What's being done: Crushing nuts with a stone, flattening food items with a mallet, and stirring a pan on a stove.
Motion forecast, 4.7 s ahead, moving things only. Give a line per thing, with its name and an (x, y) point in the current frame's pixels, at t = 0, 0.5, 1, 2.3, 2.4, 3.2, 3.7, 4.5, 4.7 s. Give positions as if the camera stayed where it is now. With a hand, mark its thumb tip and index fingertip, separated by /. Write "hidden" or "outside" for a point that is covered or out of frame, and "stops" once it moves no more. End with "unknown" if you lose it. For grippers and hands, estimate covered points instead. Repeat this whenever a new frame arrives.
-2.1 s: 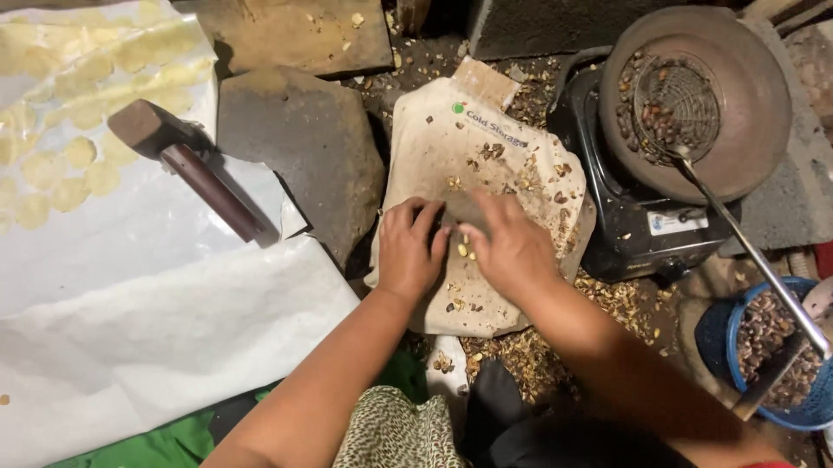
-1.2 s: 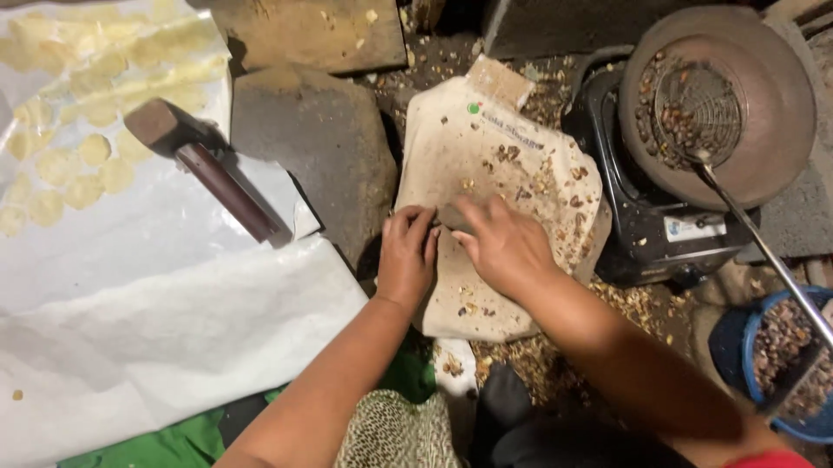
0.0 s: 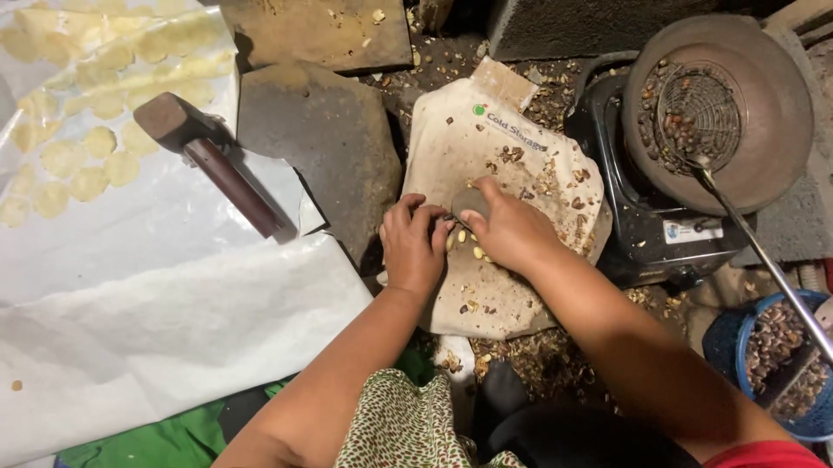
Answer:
round grey stone: (470, 204) (439, 220) (451, 208) (533, 192) stops
handful of pale shelled kernels: hidden hidden hidden (500, 252) (500, 252) (500, 252) (508, 251) (493, 245) (478, 243)
left hand: (450, 222)/(437, 209) (421, 227)/(410, 191) (434, 225)/(417, 191) (482, 304)/(486, 293) (482, 301)/(488, 290) (495, 272)/(503, 265) (466, 244)/(469, 235) (465, 292)/(464, 284) (468, 296)/(469, 287)
right hand: (467, 216)/(473, 188) (443, 234)/(444, 202) (449, 233)/(455, 203) (502, 244)/(504, 243) (519, 243)/(514, 241) (531, 274)/(529, 264) (544, 263)/(531, 258) (513, 250)/(511, 244) (501, 250)/(503, 242)

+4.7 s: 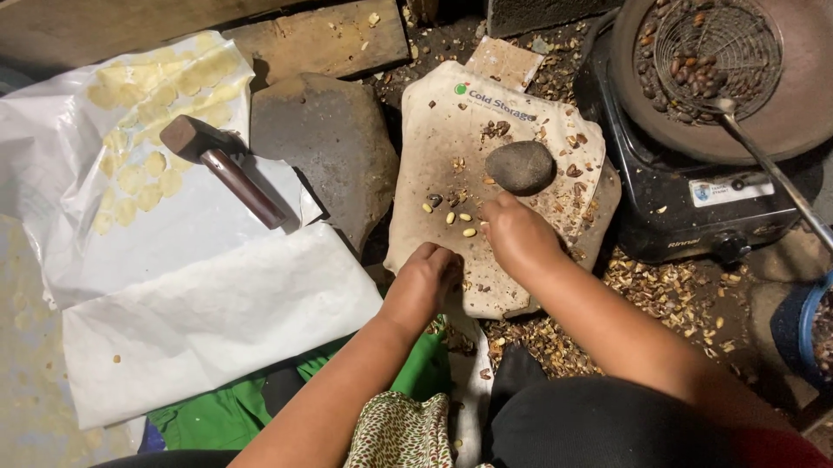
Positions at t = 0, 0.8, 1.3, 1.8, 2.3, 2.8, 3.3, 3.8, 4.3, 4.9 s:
square-headed mallet: (216, 161) (216, 161) (216, 161) (216, 161) (211, 154) (223, 150) (272, 200) (178, 106) (209, 131) (178, 117)
handful of pale shelled kernels: (459, 221) (450, 218) (420, 225) (228, 113) (191, 168) (170, 198) hidden hidden hidden hidden
left hand: (454, 274)/(454, 265) (429, 219)/(427, 208) (397, 212)/(412, 200) (209, 64)/(241, 91) (184, 197)/(188, 189) (178, 201)/(177, 195) (184, 194)/(172, 179) (195, 168)/(190, 171) (173, 195)/(171, 188) (193, 170)/(191, 164)
right hand: (486, 227)/(489, 219) (461, 222)/(457, 217) (436, 230)/(432, 220) (393, 173)/(383, 162) (192, 179)/(233, 145) (202, 177)/(230, 146) (260, 219)/(272, 194) (153, 148)/(179, 134) (186, 158)/(217, 130) (161, 161)/(181, 150)

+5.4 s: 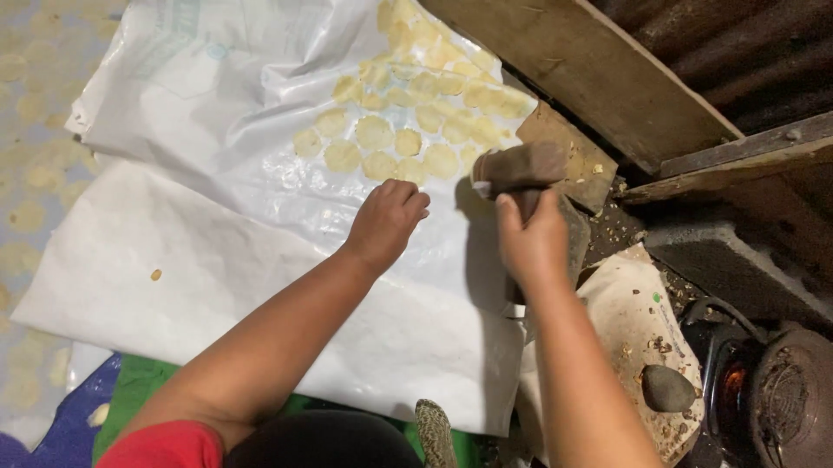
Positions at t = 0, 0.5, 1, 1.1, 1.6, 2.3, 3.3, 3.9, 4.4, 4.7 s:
square-headed mallet: (521, 183) (625, 140) (482, 197) (540, 161) (457, 212) (474, 176) (455, 192) (413, 212) (407, 205) (484, 134)
left hand: (422, 215)/(420, 207) (437, 200)/(432, 197) (409, 199)/(409, 196) (425, 201)/(422, 195) (402, 216)/(390, 202) (374, 204)/(373, 199) (378, 208)/(380, 192) (359, 197)/(353, 178) (338, 194)/(337, 192) (363, 203)/(360, 202)
right hand: (496, 205)/(522, 207) (575, 161)/(596, 158) (467, 207)/(491, 221) (514, 185)/(533, 202) (442, 226)/(475, 217) (458, 202)/(483, 205) (445, 211)/(464, 223) (404, 236)/(431, 233) (400, 221)/(429, 220) (456, 163)/(469, 156)

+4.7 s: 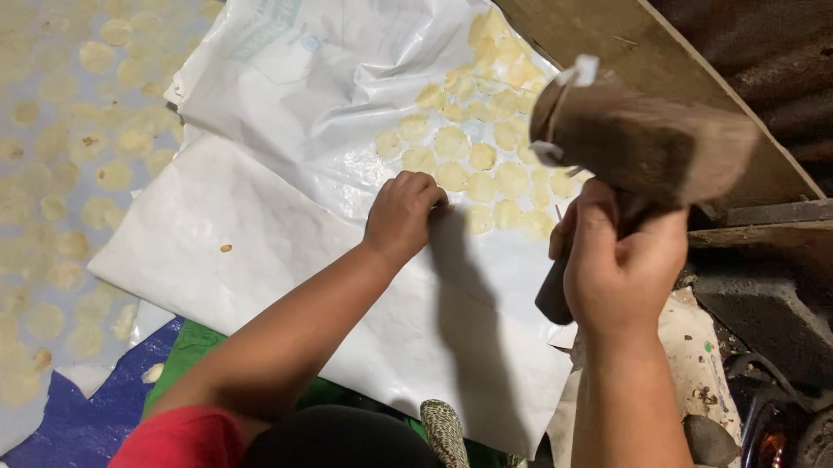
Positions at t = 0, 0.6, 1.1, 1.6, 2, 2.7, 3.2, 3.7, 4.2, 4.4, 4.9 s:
square-headed mallet: (630, 166) (502, 192) (453, 214) (449, 209) (618, 79) (505, 102) (403, 149) (450, 220) (546, 322) (546, 321) (536, 333)
handful of pale shelled kernels: hidden hidden hidden (384, 189) (406, 193) hidden hidden hidden hidden hidden hidden
single golden-brown kernel: (225, 247) (225, 247) (225, 247) (225, 247) (225, 247) (225, 247) (225, 247) (225, 247) (225, 247) (295, 249) (439, 253)
left hand: (439, 205)/(437, 204) (395, 209)/(407, 199) (400, 168)/(408, 154) (383, 190)/(385, 184) (410, 197)/(398, 194) (373, 178)/(371, 141) (343, 186)/(338, 142) (335, 192)/(341, 149) (211, 246)/(215, 234) (240, 333)/(243, 310) (387, 223)/(391, 215)
right hand: (580, 188)/(595, 182) (487, 206)/(502, 214) (443, 239)/(475, 230) (442, 222)/(469, 216) (555, 133)/(592, 114) (467, 132)/(480, 130) (387, 180)/(419, 176) (435, 241)/(466, 235) (533, 337)/(556, 337) (530, 340)/(555, 339) (521, 347)/(546, 339)

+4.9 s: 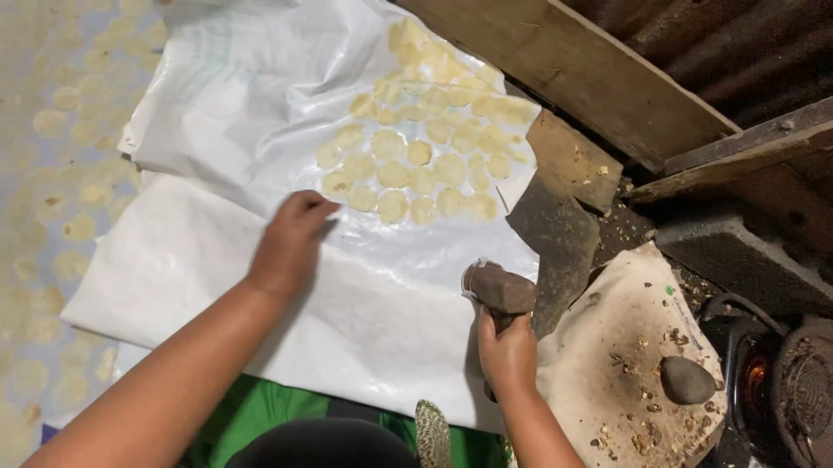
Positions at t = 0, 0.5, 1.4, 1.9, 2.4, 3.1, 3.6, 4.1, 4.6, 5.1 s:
square-headed mallet: (501, 299) (632, 231) (541, 252) (545, 276) stops
white plastic sheet with yellow crackers: (319, 221) (319, 221) (393, 193) (464, 233) outside stops
wire mesh skimmer: (811, 398) (811, 398) (811, 398) (811, 398) (811, 398) outside (644, 373) outside stops
single golden-brown kernel: (408, 239) (507, 221) (515, 189) stops
scoop of dark roasted nuts: hidden hidden hidden hidden outside outside (673, 413) (629, 390) (623, 382) (630, 385)
left hand: (334, 218)/(340, 211) (498, 228)/(507, 201) (464, 139)/(441, 94) (433, 366)/(434, 341) (329, 282)/(352, 263) (668, 426)/(652, 367) (660, 433)/(657, 354) (666, 427)/(669, 415) (660, 423)/(667, 409) (670, 423)/(679, 401)
right hand: (488, 314)/(512, 304) (577, 239)/(589, 232) (529, 274)/(549, 264) (647, 379)/(665, 359) outside outside outside outside outside outside

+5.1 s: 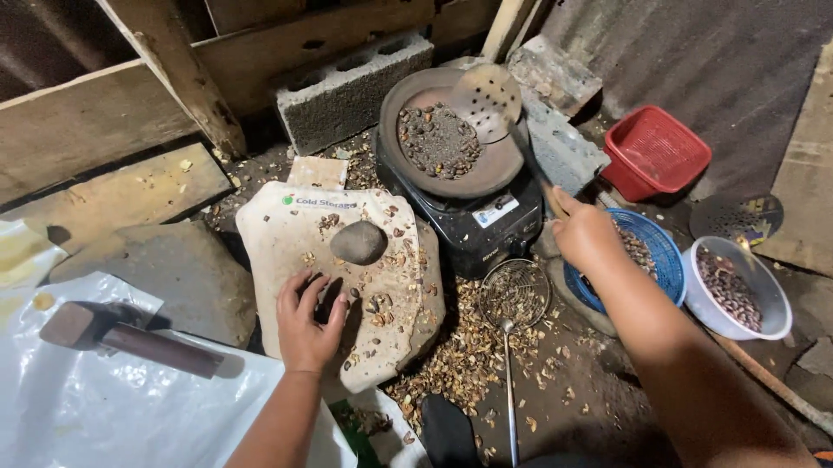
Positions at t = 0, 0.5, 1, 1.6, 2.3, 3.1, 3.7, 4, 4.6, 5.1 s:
round grey stone: (359, 242) (359, 242) (359, 242) (359, 242) (359, 242) (406, 270) (385, 294) (379, 300) (360, 267) (340, 272)
perforated metal ladle with wooden handle: (484, 104) (482, 115) (448, 125) (471, 96) (443, 107) (426, 113) stops
scoop of dark roasted nuts: (332, 291) (330, 298) (336, 295) (333, 295) (320, 299) (350, 286) (342, 291) (347, 286) (335, 288) (331, 286)
left hand: (346, 297)/(328, 279) (339, 299)/(327, 283) (346, 298)/(331, 279) (346, 299)/(336, 281) (343, 299)/(315, 276) (363, 297)/(352, 278) (342, 288)/(339, 286) (347, 294)/(341, 280) (330, 292)/(327, 284) (334, 296)/(319, 274)
right hand: (550, 228)/(549, 194) (588, 208)/(577, 178) (524, 202)/(523, 187) (540, 225)/(538, 194) (467, 186)/(479, 203) (395, 282)/(392, 254) (367, 296)/(378, 279) (368, 314)/(376, 286) (336, 276)/(347, 254) (332, 282)/(330, 254)

